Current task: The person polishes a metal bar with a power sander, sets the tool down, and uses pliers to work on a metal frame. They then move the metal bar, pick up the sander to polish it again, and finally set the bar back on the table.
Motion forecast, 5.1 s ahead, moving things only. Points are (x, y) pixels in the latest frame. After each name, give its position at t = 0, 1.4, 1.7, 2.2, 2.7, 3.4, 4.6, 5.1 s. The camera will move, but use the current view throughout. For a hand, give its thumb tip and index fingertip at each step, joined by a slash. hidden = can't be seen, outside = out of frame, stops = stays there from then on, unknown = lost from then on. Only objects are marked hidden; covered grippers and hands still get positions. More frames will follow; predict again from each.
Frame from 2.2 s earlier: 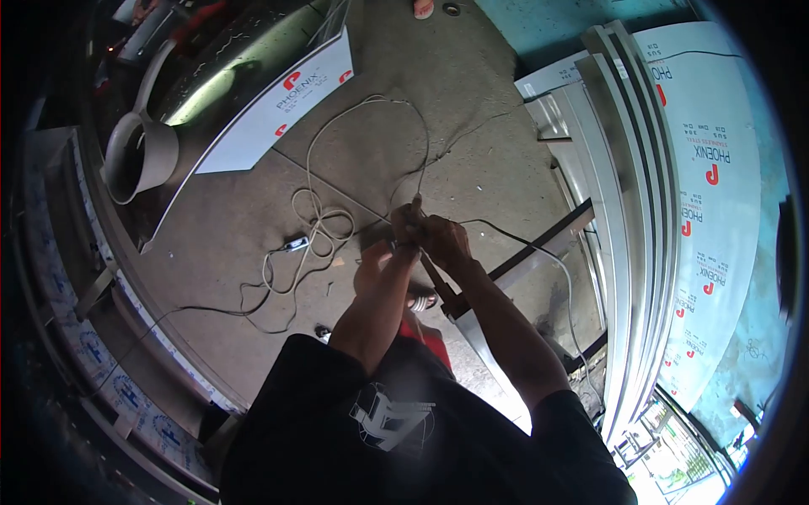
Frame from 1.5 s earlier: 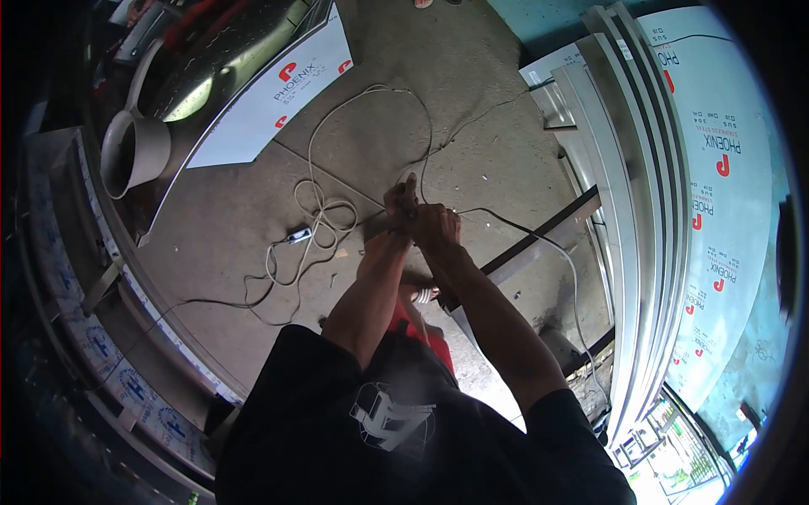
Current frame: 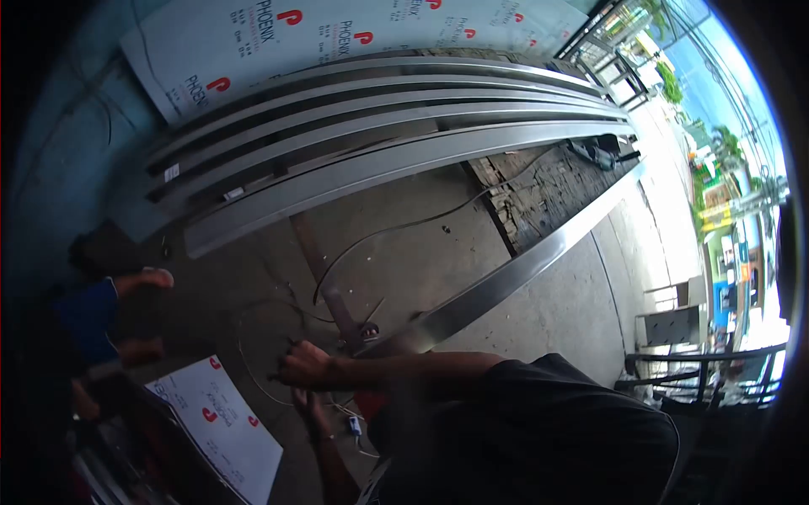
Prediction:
metal locking pliers: (301, 389) (459, 243) (531, 228) (550, 173) (559, 177) (557, 182) (548, 187) (552, 198)
green power drum sander: (594, 151) (594, 151) (594, 151) (594, 151) (594, 151) (601, 158) (608, 169) (608, 169)
left hand: (308, 383)/(299, 370) (471, 260)/(450, 264) (540, 235)/(525, 223) (559, 184)/(543, 178) (566, 179)/(558, 187) (568, 190)/(562, 194) (560, 197)/(545, 192) (570, 203)/(556, 190)
right hand: (287, 377)/(284, 371) (519, 385)/(518, 389) (520, 417)/(514, 420) (557, 372)/(550, 376) (640, 231)/(633, 235) (631, 143)/(629, 148) (656, 156)/(655, 153) (647, 157)/(648, 153)

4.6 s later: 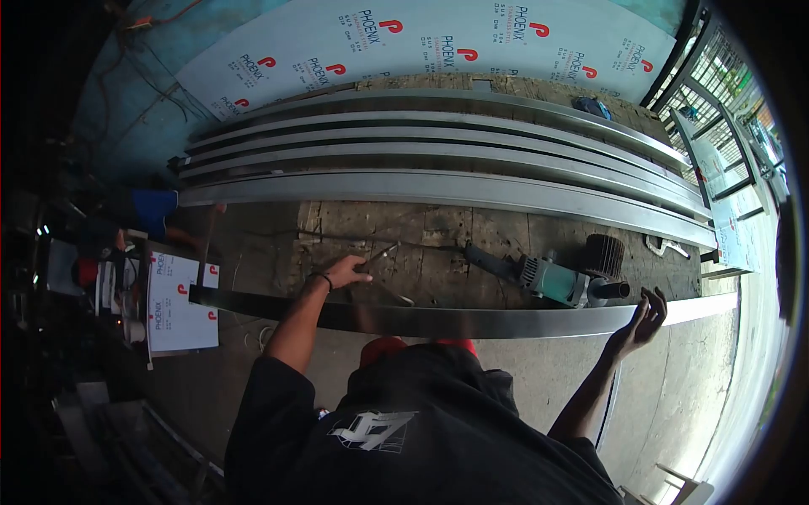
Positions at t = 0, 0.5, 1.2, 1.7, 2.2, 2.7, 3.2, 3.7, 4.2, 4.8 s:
left hand: (372, 274)/(365, 261) (367, 285)/(358, 263) (242, 303)/(238, 299) (266, 412)/(269, 417) (257, 416)/(259, 418) (172, 304)/(177, 306) (155, 223)/(161, 223) (186, 185)/(198, 191) (192, 189)/(201, 193) (187, 207)/(195, 211)
right hand: (643, 295)/(652, 288) (563, 281)/(572, 275) (310, 256)/(308, 245) (261, 280)/(258, 273) (224, 300)/(223, 295) (190, 293)/(190, 288) (183, 262)/(187, 258) (176, 279)/(182, 279) (163, 271)/(169, 271) (162, 264)/(168, 265)

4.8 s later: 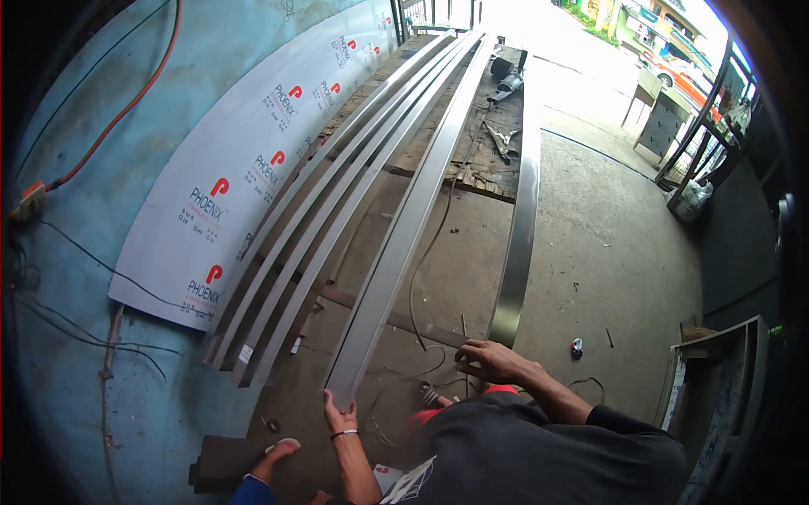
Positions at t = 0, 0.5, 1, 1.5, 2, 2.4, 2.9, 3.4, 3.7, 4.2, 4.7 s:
left hand: (322, 386)/(331, 385) (321, 386)/(323, 394) (335, 392)/(334, 406) (326, 392)/(335, 403) (321, 390)/(334, 401) (318, 390)/(327, 394) (325, 392)/(334, 400) (327, 392)/(333, 403) (332, 382)/(311, 386) (346, 358)/(326, 365) (349, 355)/(333, 369)
right hand: (461, 366)/(461, 357) (449, 375)/(448, 365) (441, 379)/(440, 369) (448, 378)/(444, 370) (447, 384)/(446, 375) stops

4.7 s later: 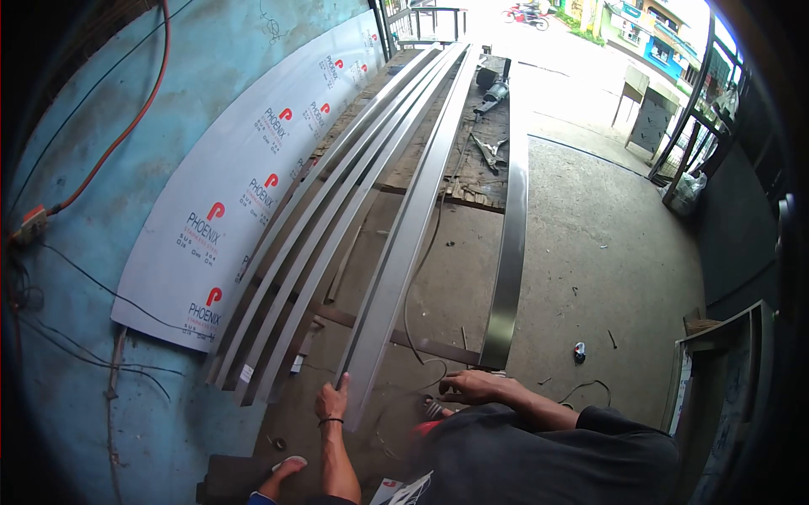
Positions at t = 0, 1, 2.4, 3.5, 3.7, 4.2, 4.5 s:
pair of long steel tubes: (420, 198) (424, 201) (425, 203) (471, 62) stops
left hand: (347, 372)/(333, 386) (380, 391)/(339, 379) (378, 392)/(337, 377) (462, 327)/(440, 319) (539, 266)/(524, 258) (592, 233)/(583, 222) (564, 200)/(556, 194)
right hand: (443, 396)/(445, 388) (370, 298)/(372, 281) (363, 299)/(373, 282) (599, 361)/(606, 362) (620, 377)/(623, 384) (617, 351)/(616, 358) (615, 315)/(616, 324)

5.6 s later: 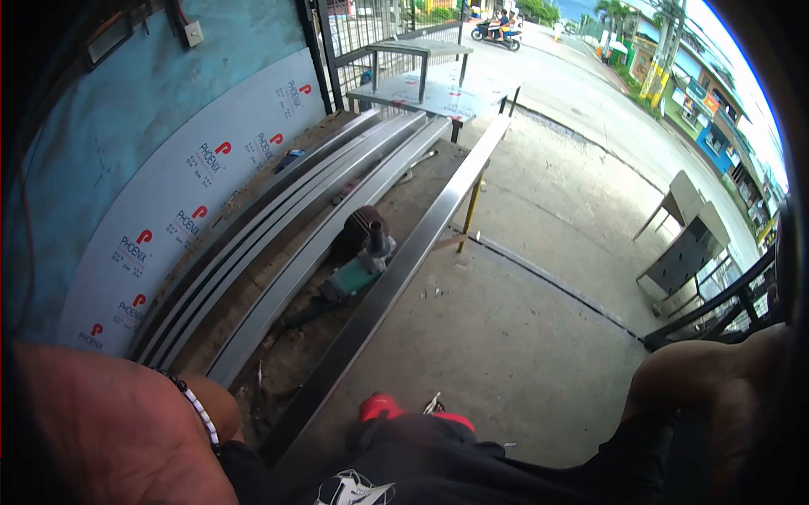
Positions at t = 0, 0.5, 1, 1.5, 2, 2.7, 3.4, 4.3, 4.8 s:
narrow steel tube: (253, 229) (253, 229) (253, 229) (253, 229) (253, 229) (293, 181) (285, 180) stops
narrow steel tube: (263, 236) (263, 236) (263, 236) (263, 236) (263, 236) (263, 236) (263, 236) (263, 236) (290, 198)

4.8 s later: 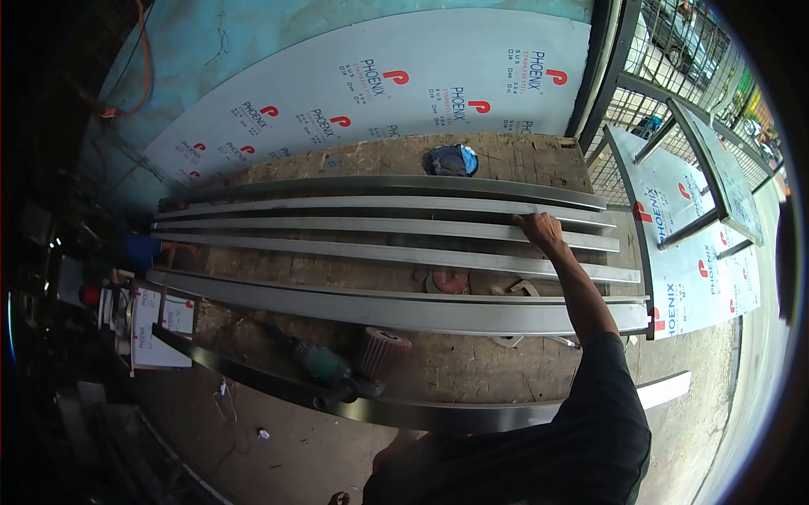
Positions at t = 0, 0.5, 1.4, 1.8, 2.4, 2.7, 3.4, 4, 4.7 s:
narrow steel tube: (375, 252) (375, 252) (372, 243) (371, 239) (371, 239) (371, 238) (333, 205) stops
left hand: (353, 492)/(346, 486) (347, 489)/(341, 485) (350, 492)/(346, 493) (345, 486)/(343, 484) (344, 484)/(343, 482) (347, 484)/(347, 482) (346, 480)/(343, 478) (307, 470)/(305, 466) (223, 402)/(216, 392)
right hand: (513, 215)/(531, 224) (504, 239)/(518, 226) (505, 263)/(511, 239) (503, 262)/(512, 238) (506, 259)/(513, 231) (506, 254)/(512, 229) (485, 286)/(495, 258) (362, 441)/(356, 413) (270, 409)/(256, 378)

